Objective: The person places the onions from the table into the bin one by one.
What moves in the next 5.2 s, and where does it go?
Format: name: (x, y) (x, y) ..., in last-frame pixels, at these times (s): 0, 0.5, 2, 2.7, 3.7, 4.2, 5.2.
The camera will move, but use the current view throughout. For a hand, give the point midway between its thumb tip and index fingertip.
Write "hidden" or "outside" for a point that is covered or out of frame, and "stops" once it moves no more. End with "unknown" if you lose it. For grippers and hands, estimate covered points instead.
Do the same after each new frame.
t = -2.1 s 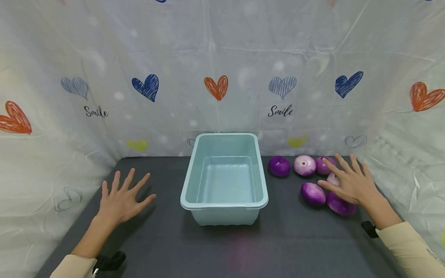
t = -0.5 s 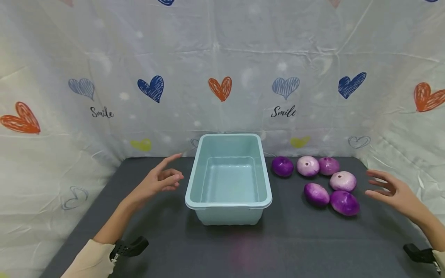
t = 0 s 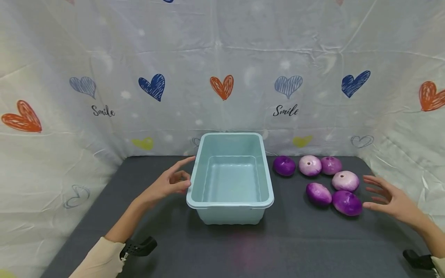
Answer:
dark purple onion: (347, 203) (347, 203) (353, 195) (325, 175) (302, 154) (282, 148) (223, 199)
right hand: (345, 187) (339, 195) (336, 190) (311, 173) (288, 152) (270, 147) (271, 147)

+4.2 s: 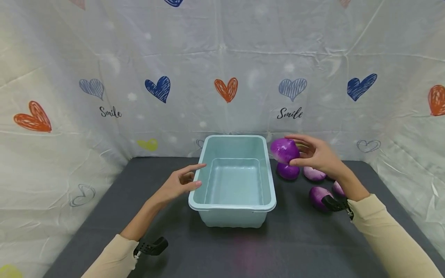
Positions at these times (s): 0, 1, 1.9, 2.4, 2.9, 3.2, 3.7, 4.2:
dark purple onion: (284, 151) (223, 200) stops
pale purple-white onion: (339, 188) (339, 188) (339, 188) (339, 188) (339, 188) (347, 186) (347, 187) (351, 183)
right hand: (273, 149) (274, 150) (319, 164) (338, 173) (335, 180) (331, 180) (330, 182) (334, 178)

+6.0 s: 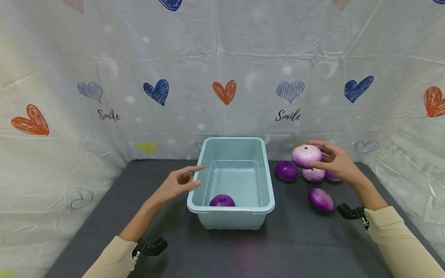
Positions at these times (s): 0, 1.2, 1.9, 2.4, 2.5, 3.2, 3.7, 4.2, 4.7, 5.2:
pale purple-white onion: (307, 156) (269, 150) (245, 194) stops
pinkish purple onion: (332, 177) (332, 177) (332, 177) (332, 177) (332, 177) (332, 177) (332, 177) (332, 177) (334, 171) (339, 171)
right hand: (293, 153) (256, 147) (265, 147) (287, 152) (291, 153) (321, 161) (324, 166) (316, 167) (316, 169) (323, 169)

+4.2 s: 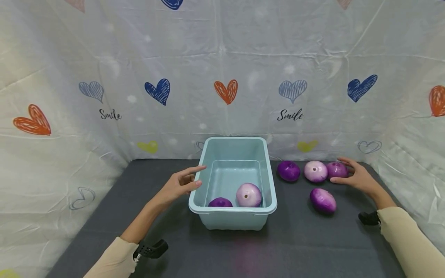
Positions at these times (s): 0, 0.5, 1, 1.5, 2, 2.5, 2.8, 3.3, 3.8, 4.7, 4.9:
pinkish purple onion: (337, 171) (337, 172) (343, 172) (349, 172) (339, 168) (325, 165) (315, 161) (302, 154) (283, 148) (243, 204) (243, 204)
right hand: (318, 167) (318, 169) (325, 168) (329, 167) (323, 165) (310, 161) (300, 158) (287, 151) (269, 146) (262, 152) (273, 154)

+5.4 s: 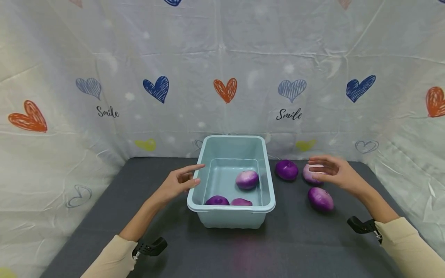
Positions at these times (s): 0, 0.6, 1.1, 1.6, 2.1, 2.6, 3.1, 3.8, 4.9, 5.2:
purple onion with white patch: (321, 198) (321, 198) (321, 198) (322, 195) (326, 182) (323, 171) (307, 162) (289, 151) (258, 149) (238, 194)
right hand: (296, 166) (305, 185) (300, 194) (302, 190) (307, 177) (304, 166) (289, 157) (273, 148) (241, 144) (250, 144)

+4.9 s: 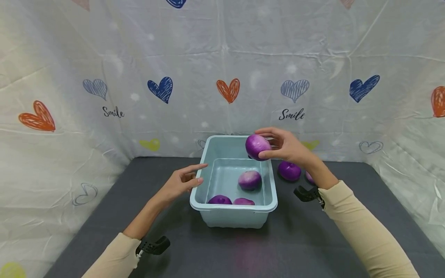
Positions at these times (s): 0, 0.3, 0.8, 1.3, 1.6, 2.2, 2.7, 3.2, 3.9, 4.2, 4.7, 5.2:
purple onion with white patch: (258, 147) (239, 190) stops
pale purple-white onion: (309, 177) (309, 177) (309, 177) (309, 177) (309, 177) (317, 172) (318, 174) (324, 172) (328, 168) (324, 166) (317, 163) (310, 159)
right hand: (244, 144) (252, 143) (285, 147) (307, 154) (309, 160) (301, 168) (301, 171) (308, 169) (314, 166) (310, 164) (304, 161) (297, 156)

